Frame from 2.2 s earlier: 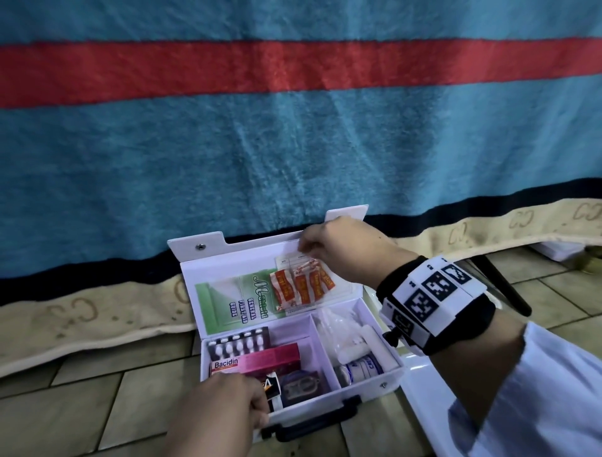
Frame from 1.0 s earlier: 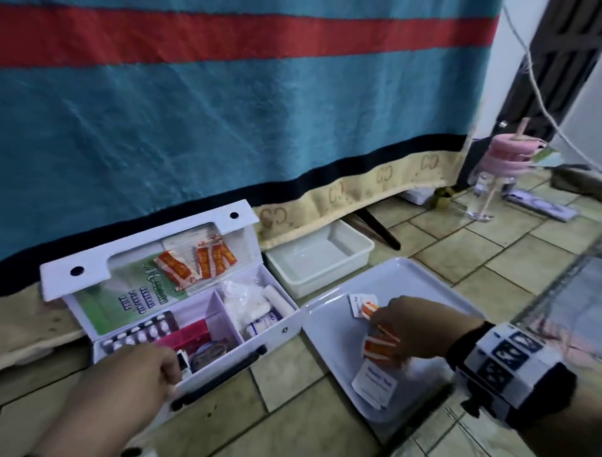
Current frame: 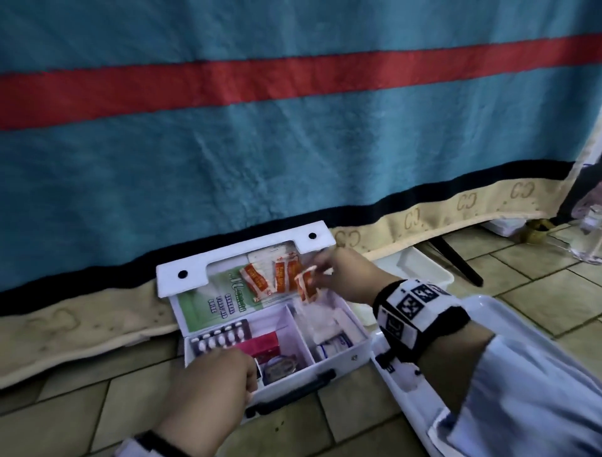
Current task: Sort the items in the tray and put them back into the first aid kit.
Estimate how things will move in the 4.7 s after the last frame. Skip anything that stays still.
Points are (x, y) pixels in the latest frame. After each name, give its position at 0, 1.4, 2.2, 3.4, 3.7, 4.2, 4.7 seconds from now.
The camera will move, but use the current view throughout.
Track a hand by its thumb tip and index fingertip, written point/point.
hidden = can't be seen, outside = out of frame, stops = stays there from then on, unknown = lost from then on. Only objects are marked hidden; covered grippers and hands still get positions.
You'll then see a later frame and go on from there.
white first aid kit case: (263, 316) (258, 315) (257, 312) (257, 322) (257, 321) (256, 317) (254, 326)
orange adhesive bandage strip: (307, 284) (294, 264) (288, 266) (299, 269) (299, 269) (299, 269) hidden
orange adhesive bandage strip: hidden hidden hidden (460, 360) (463, 364) (498, 353) (281, 297)
left hand: (249, 384)/(246, 392) (242, 382)/(245, 392) (242, 384)/(245, 393) (244, 403)/(251, 409) (246, 405)/(267, 394) (255, 401)/(260, 405) (185, 353)/(191, 300)
right hand: (309, 282)/(304, 281) (301, 244)/(295, 246) (289, 249)/(268, 254) (469, 364)/(494, 370) (494, 372)/(492, 366) (503, 356)/(505, 353) (281, 297)/(281, 305)

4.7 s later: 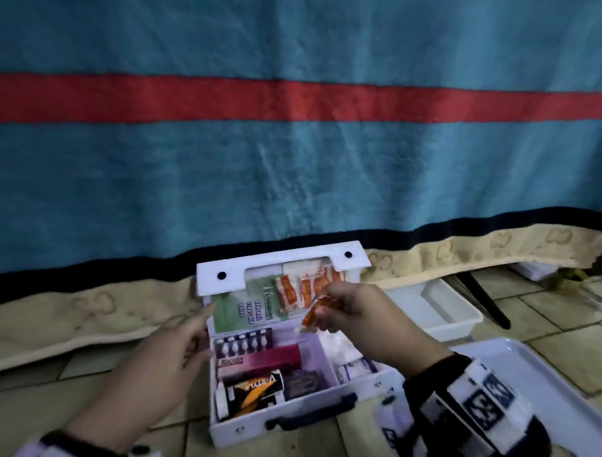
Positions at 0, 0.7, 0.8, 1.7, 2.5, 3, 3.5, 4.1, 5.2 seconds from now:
white first aid kit case: (287, 337) (259, 325) (260, 324) (261, 323) (261, 324) (263, 323) (269, 329) (283, 334) (285, 337)
orange adhesive bandage strip: (318, 312) (234, 274) (235, 279) (231, 284) (232, 291) (229, 297) (236, 299) stops
orange adhesive bandage strip: (469, 412) (469, 412) (469, 412) (469, 412) (469, 412) (469, 412) (469, 412) (469, 412) (490, 412)
left hand: (214, 354)/(226, 302) (180, 283)/(202, 231) (179, 280)/(202, 231) (187, 280)/(202, 232) (186, 279)/(200, 231) (188, 280)/(201, 232) (202, 280)/(211, 242) (336, 318)/(325, 314) (354, 372)/(370, 375)
right hand: (316, 312)/(315, 319) (228, 270)/(219, 280) (227, 276)/(218, 282) (223, 277)/(215, 275) (230, 279)/(209, 269) (233, 280)/(210, 265) (271, 271)/(267, 254) (520, 428)/(515, 414) (512, 405)/(518, 408)

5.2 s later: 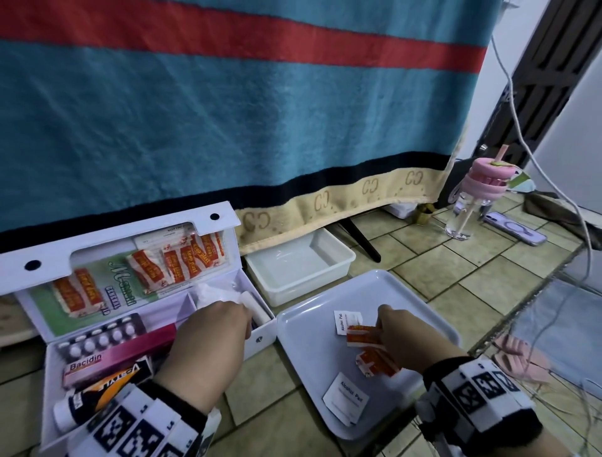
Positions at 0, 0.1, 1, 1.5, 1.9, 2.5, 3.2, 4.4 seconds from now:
white first aid kit case: (146, 320) (145, 320) (136, 318) (139, 307) (124, 309) (125, 309) (127, 309) (144, 316)
orange adhesive bandage strip: (364, 336) (369, 329) (129, 256) (105, 257) (102, 273) (99, 275) (106, 283) (114, 284)
left hand: (231, 337)/(249, 335) (234, 329)/(253, 326) (67, 295)/(54, 225) (18, 297)/(63, 246) (19, 292)/(7, 213) (13, 296)/(4, 216) (21, 294)/(6, 217) (238, 337)/(247, 334)
right hand: (376, 326)/(380, 327) (378, 320)/(385, 326) (147, 248)/(128, 247) (111, 239)/(93, 241) (102, 255)/(74, 254) (92, 245)/(78, 247) (104, 254)/(69, 255) (379, 338)/(373, 319)

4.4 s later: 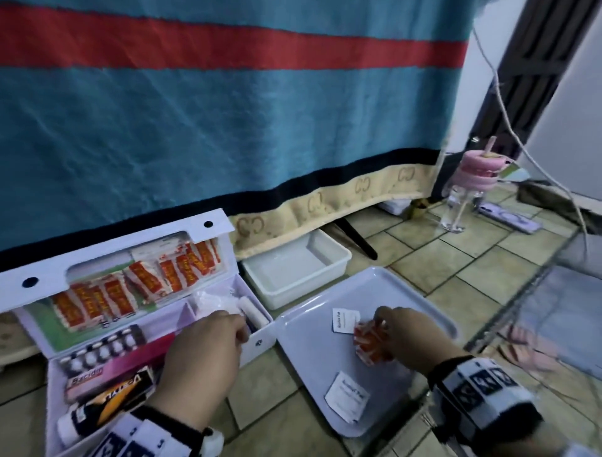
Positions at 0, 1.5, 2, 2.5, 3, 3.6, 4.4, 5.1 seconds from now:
white first aid kit case: (146, 325) (157, 318) (153, 312) (146, 318) (150, 317) (147, 321) (149, 321) (156, 317)
orange adhesive bandage strip: (371, 337) (278, 297) (171, 232) (151, 258) (152, 276) (148, 276) (155, 278) (155, 278)
orange adhesive bandage strip: hidden hidden hidden hidden hidden hidden (372, 329) (376, 316)
left hand: (239, 341)/(248, 338) (164, 285)/(143, 247) (115, 302)/(144, 261) (108, 300)/(143, 252) (115, 296)/(140, 246) (112, 297)/(137, 253) (225, 353)/(243, 346) (220, 345)/(244, 347)
right hand: (380, 335)/(373, 317) (277, 299)/(280, 303) (173, 230)/(170, 232) (144, 259)/(136, 258) (138, 259)/(144, 269) (155, 244)/(151, 249) (387, 319)/(383, 301) (383, 314)/(381, 317)

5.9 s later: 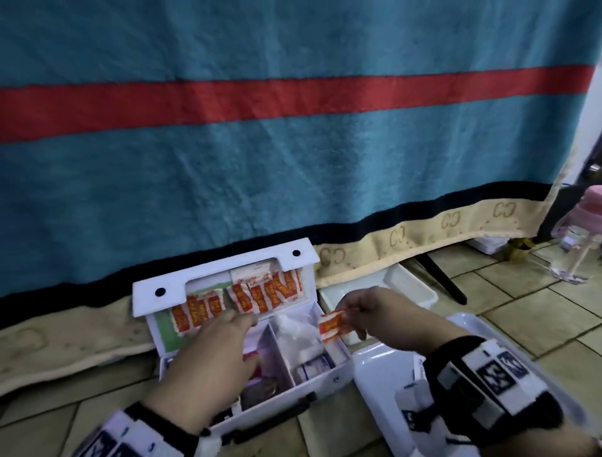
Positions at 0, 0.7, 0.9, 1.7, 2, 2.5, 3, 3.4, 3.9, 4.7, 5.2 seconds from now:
white first aid kit case: (249, 335) (239, 328) (239, 328) (242, 332) (237, 334) (239, 331) (239, 332) stops
orange adhesive bandage strip: (332, 326) (251, 275) (249, 277) (251, 285) (251, 285) hidden hidden hidden hidden hidden hidden
orange adhesive bandage strip: (477, 408) (477, 408) (477, 408) (477, 408) (477, 408) (472, 395) (464, 366) (473, 362) (415, 291) (294, 283) (283, 270)
single orange adhesive bandage: hidden hidden hidden hidden hidden hidden (475, 397) (476, 392) (405, 307) (262, 355) (262, 355)
left hand: (265, 343)/(264, 302) (242, 317)/(242, 265) (240, 316)/(235, 260) (252, 315)/(234, 261) (308, 350)/(308, 318) (318, 375)/(323, 383) (321, 370)/(332, 375) (322, 372)/(330, 378) (265, 342)/(261, 309) (245, 315)/(246, 278) (239, 315)/(241, 273)
right hand: (341, 317)/(337, 328) (268, 269)/(256, 264) (270, 279)/(250, 278) (329, 258)/(325, 258) (453, 352)/(449, 329) (477, 387)/(479, 387) (464, 373)/(477, 354) (468, 375)/(490, 366) (426, 292)/(428, 297) (297, 284)/(298, 288) (288, 274)/(291, 273)

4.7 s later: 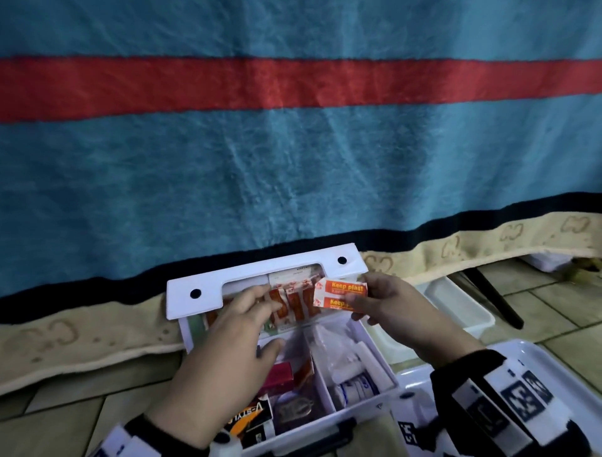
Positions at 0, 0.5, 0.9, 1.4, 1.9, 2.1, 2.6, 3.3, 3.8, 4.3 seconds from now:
orange adhesive bandage strip: (340, 295) (332, 281) (318, 260) (321, 248) (328, 272) (327, 276) (318, 288) (326, 296) stops
single orange adhesive bandage: (304, 373) (304, 373) (304, 373) (304, 373) (304, 373) (304, 373) (304, 373) hidden hidden (315, 270)
left hand: (290, 329)/(292, 287) (282, 328)/(286, 281) (275, 333)/(290, 287) (280, 334)/(290, 286) (281, 332)/(287, 282) (284, 329)/(287, 280) (279, 332)/(287, 282) (271, 339)/(286, 283) (267, 339)/(286, 284) (261, 340)/(287, 289)
right hand: (344, 297)/(345, 301) (336, 285)/(342, 285) (325, 255)/(318, 247) (332, 245)/(328, 242) (338, 266)/(327, 271) (341, 265)/(326, 267) (329, 265)/(320, 265) (305, 350)/(307, 344) (318, 354)/(312, 349) (330, 265)/(321, 266)

